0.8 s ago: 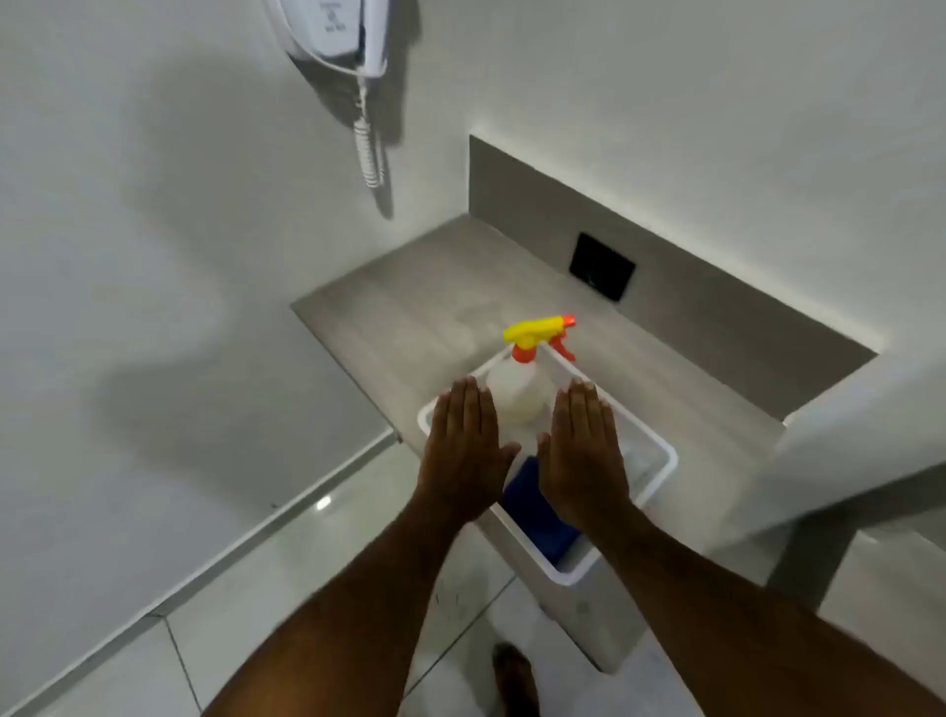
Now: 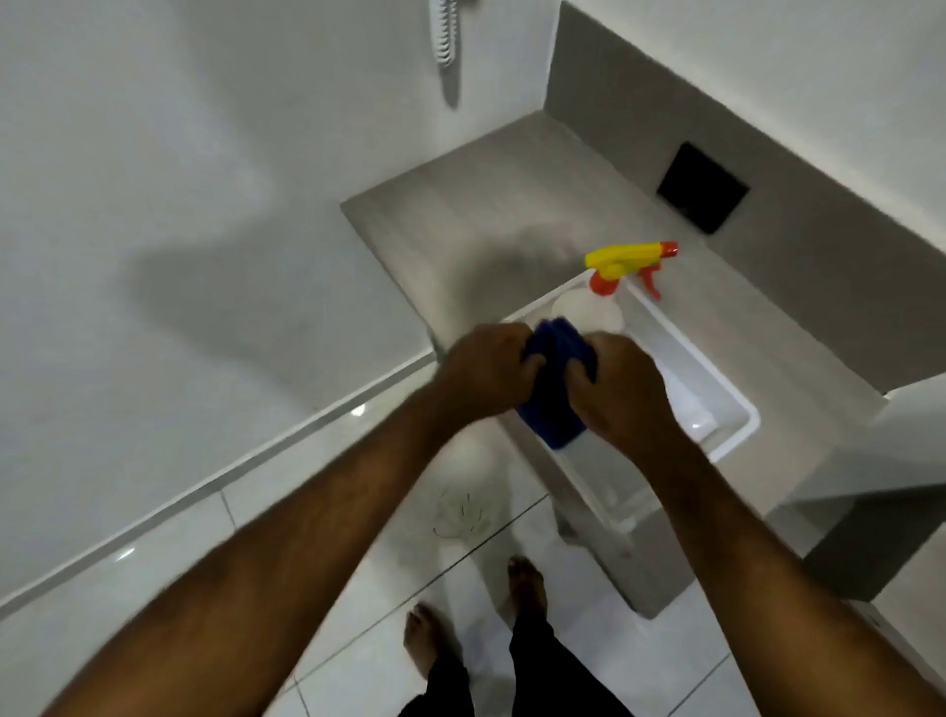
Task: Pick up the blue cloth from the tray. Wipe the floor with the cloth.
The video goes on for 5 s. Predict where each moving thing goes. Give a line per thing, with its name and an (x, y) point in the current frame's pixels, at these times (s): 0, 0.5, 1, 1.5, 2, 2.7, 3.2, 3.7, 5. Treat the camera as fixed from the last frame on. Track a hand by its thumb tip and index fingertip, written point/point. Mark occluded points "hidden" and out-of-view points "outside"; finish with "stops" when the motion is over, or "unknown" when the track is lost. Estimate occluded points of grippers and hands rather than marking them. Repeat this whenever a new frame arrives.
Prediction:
folded blue cloth: (556, 383) (392, 481) (451, 524) (459, 511) (440, 493) (412, 538) (459, 534) (479, 515) (428, 550)
left hand: (537, 354)/(525, 360) (377, 470)/(379, 479) (441, 523)/(440, 525) (386, 587)/(371, 530) (385, 590)/(369, 530) (383, 591)/(366, 532) (425, 568)/(412, 510) (426, 568)/(401, 515) (407, 583)/(376, 535)
right hand: (568, 361)/(574, 360) (408, 468)/(410, 446) (459, 516)/(461, 504) (455, 529)/(455, 505) (438, 521)/(430, 496) (419, 563)/(397, 544) (461, 556)/(447, 537) (491, 534)/(472, 520) (437, 571)/(419, 551)

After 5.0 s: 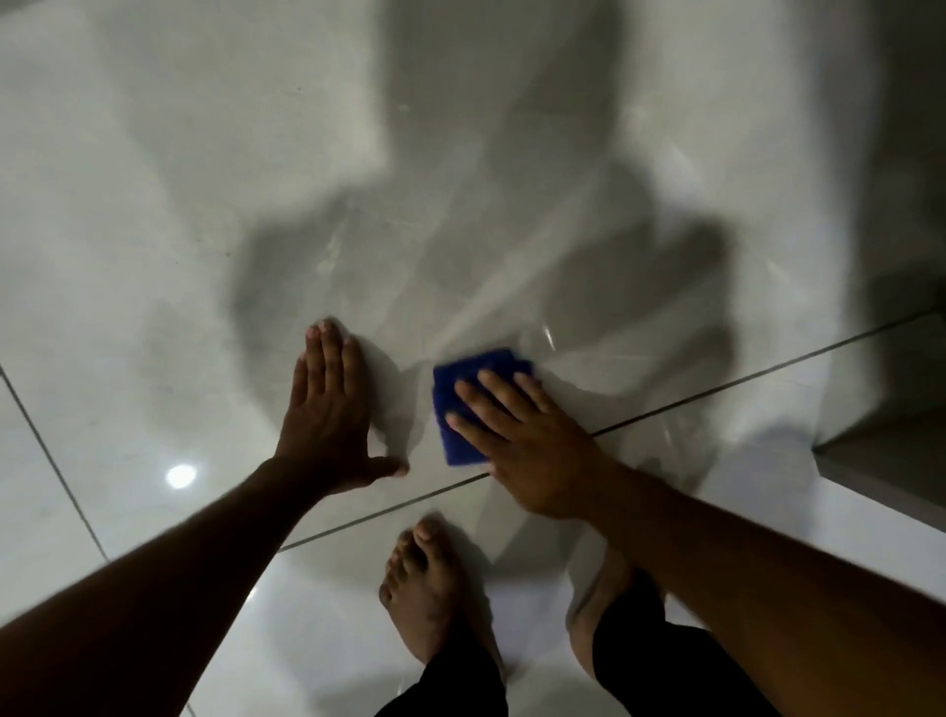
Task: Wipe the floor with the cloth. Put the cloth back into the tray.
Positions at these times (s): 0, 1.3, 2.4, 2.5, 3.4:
folded blue cloth: (483, 405) (510, 384) hidden hidden hidden
left hand: (415, 473)/(346, 334) (495, 405)/(469, 410) unknown
right hand: (495, 456)/(458, 403) (530, 384)/(552, 347) unknown

